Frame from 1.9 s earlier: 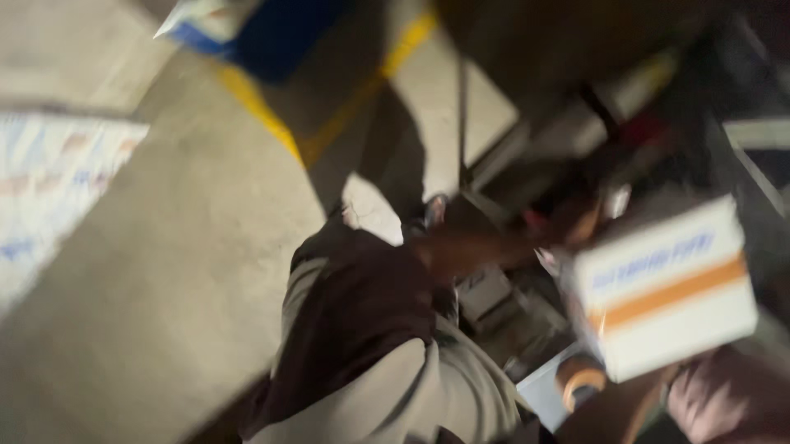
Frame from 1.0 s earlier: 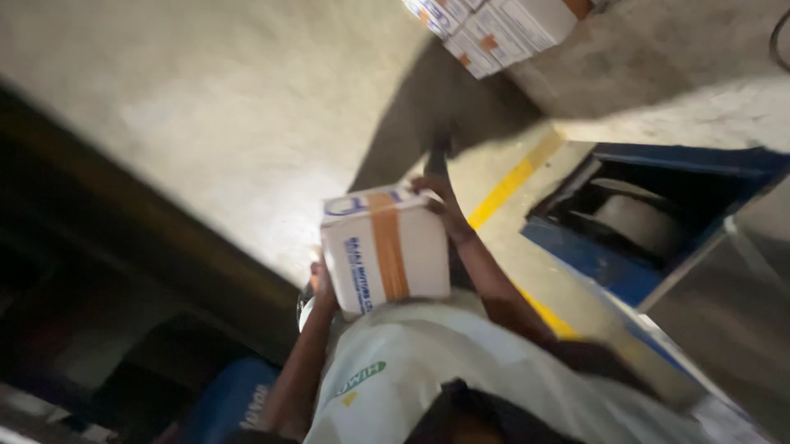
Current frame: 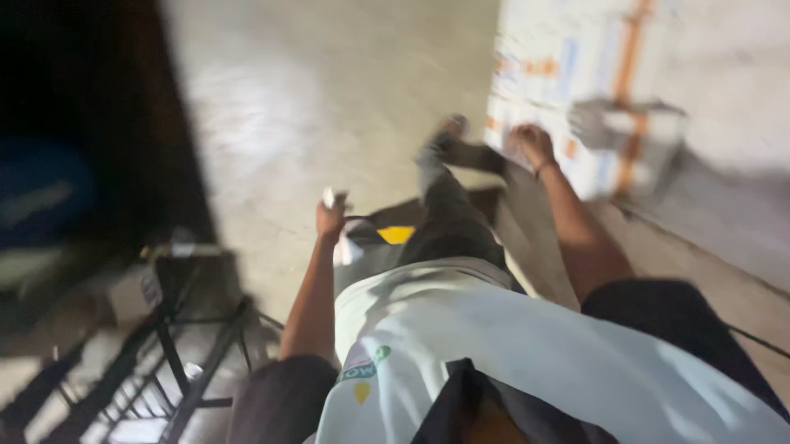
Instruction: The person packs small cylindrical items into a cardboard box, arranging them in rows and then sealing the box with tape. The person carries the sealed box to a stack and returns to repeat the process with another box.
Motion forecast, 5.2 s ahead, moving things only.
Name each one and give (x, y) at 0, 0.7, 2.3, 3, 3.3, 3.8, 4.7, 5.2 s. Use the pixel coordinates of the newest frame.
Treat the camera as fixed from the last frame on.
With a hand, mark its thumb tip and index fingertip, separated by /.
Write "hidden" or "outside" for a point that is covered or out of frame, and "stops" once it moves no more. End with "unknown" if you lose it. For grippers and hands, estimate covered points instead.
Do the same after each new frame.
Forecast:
bundle of plastic bags: (333, 210) (197, 409) outside outside outside outside outside outside
left hand: (353, 185)/(358, 180) (157, 396)/(164, 389) outside outside outside outside outside outside
right hand: (507, 122)/(513, 121) outside outside outside unknown

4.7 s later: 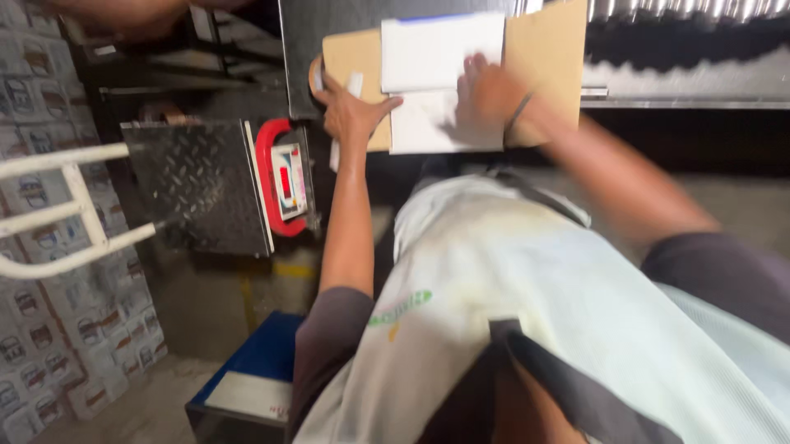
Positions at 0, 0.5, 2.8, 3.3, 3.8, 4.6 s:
white cardboard box: (444, 84) (445, 86) hidden (453, 84) (453, 84) (254, 185)
brown tape roll: (318, 78) (318, 78) (444, 158) (448, 178) (332, 98) (267, 112)
bundle of plastic bags: (347, 109) (404, 108) hidden (404, 190) (386, 183) (311, 245)
left hand: (396, 91)/(312, 59) (430, 81)/(424, 34) (468, 128)/(449, 126) (444, 161)/(438, 158) (387, 153)/(396, 142) (286, 218)/(284, 219)
right hand: (439, 113)/(453, 66) (457, 147)/(464, 67) unknown

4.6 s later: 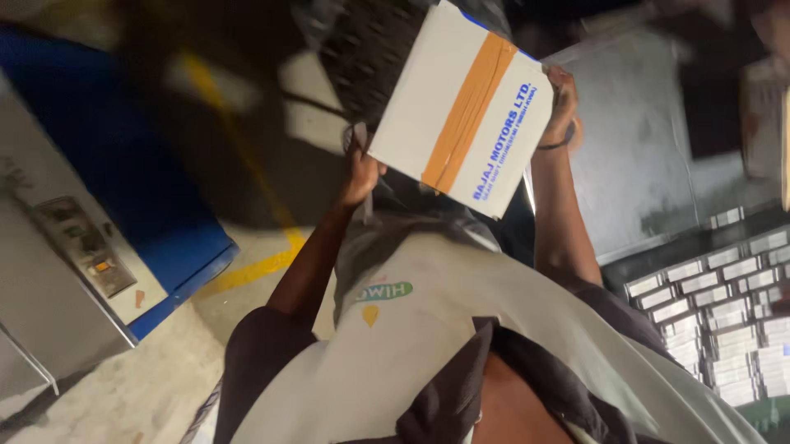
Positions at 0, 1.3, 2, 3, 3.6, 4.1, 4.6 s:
white cardboard box: (460, 111) (375, 164) outside outside outside outside hidden
bundle of plastic bags: (363, 160) hidden outside outside outside outside outside
left hand: (388, 123)/(371, 110) (341, 188)/(343, 178) outside outside outside outside outside
right hand: (570, 56)/(553, 75) (384, 58)/(369, 62) outside outside outside outside outside

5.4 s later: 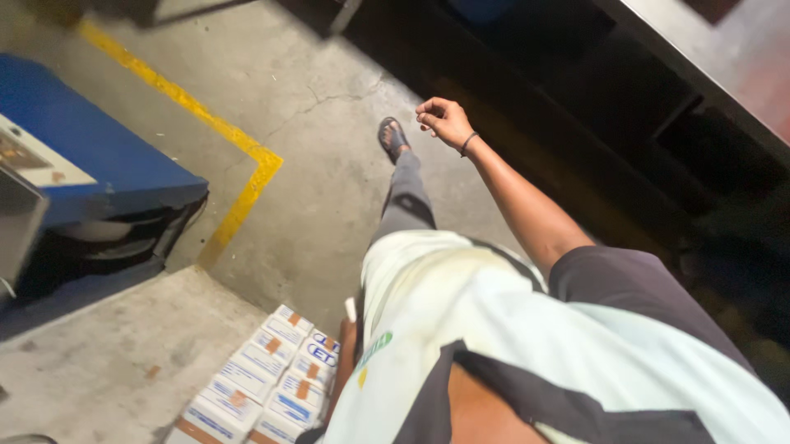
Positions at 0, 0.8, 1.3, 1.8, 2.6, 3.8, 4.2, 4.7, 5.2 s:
bundle of plastic bags: (351, 311) outside outside outside outside outside outside outside outside
left hand: (366, 296)/(362, 297) outside outside outside outside outside outside outside outside

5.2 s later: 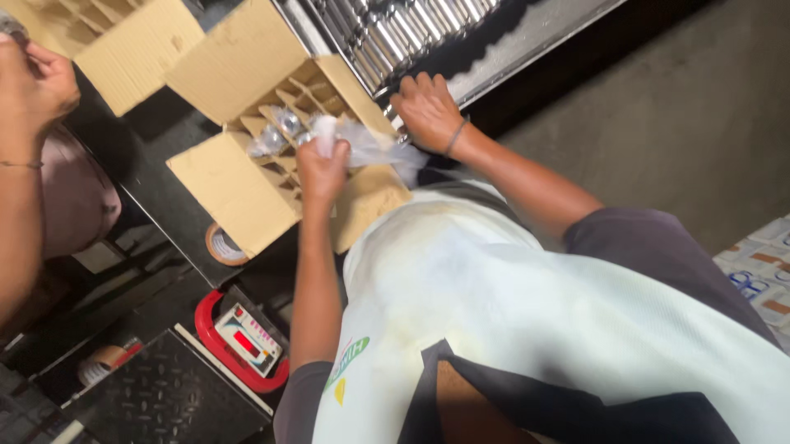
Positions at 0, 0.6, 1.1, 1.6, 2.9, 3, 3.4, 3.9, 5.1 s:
bundle of plastic bags: (325, 138) (323, 147) (340, 144) (344, 140) (299, 251) (295, 247) (331, 158) (315, 166) (308, 213)
steel cylindrical pin: hidden (460, 3) outside hidden (296, 204) (296, 204) hidden hidden hidden
steel cylindrical pin: hidden hidden hidden hidden hidden hidden hidden (409, 80) (331, 173)
clear plastic bag: (374, 148) (362, 141) (378, 130) (373, 125) (296, 204) (296, 204) hidden hidden hidden
clear plastic bag: hidden hidden hidden hidden hidden hidden (344, 150) (333, 144) (328, 179)
left hand: (353, 126)/(351, 131) (345, 140)/(334, 149) (357, 128)/(353, 137) (356, 127)/(351, 131) (289, 209)/(292, 195) (285, 206)/(287, 190) (340, 150)/(330, 141) (325, 155)/(325, 160) (311, 172)/(309, 166)
right hand: (364, 142)/(360, 116) (425, 19)/outside outside unknown

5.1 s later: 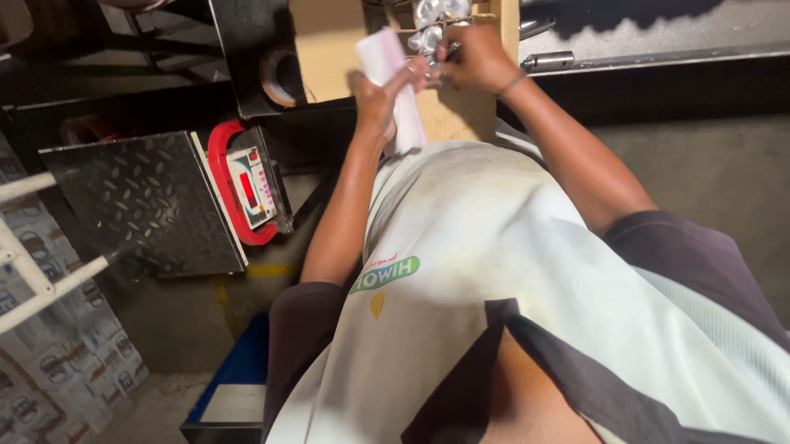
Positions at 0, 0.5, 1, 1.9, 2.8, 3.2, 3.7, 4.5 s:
bundle of plastic bags: (394, 89) (467, 42) (437, 32) (415, 90) (439, 29) (407, 87) (384, 112) (413, 83)
steel cylindrical pin: hidden hidden (584, 2) (462, 64) hidden hidden hidden hidden
steel cylindrical pin: hidden hidden hidden hidden outside (466, 89) (401, 45) hidden
clear plastic bag: hidden hidden (479, 14) (462, 65) hidden hidden hidden hidden
clear plastic bag: hidden hidden hidden hidden (470, 40) (450, 72) (400, 50) hidden
left hand: (427, 44)/(424, 36) (491, 36)/(479, 32) (464, 25)/(456, 19) (446, 41)/(452, 34) (464, 21)/(458, 29) (427, 37)/(441, 39) (386, 64)/(396, 56) (424, 24)/(431, 8)
right hand: (423, 51)/(438, 35) (491, 74)/(506, 35) outside/(562, 14) (469, 79)/(472, 43) outside (459, 65)/(453, 39) (384, 64)/(388, 16) (446, 12)/(457, 24)

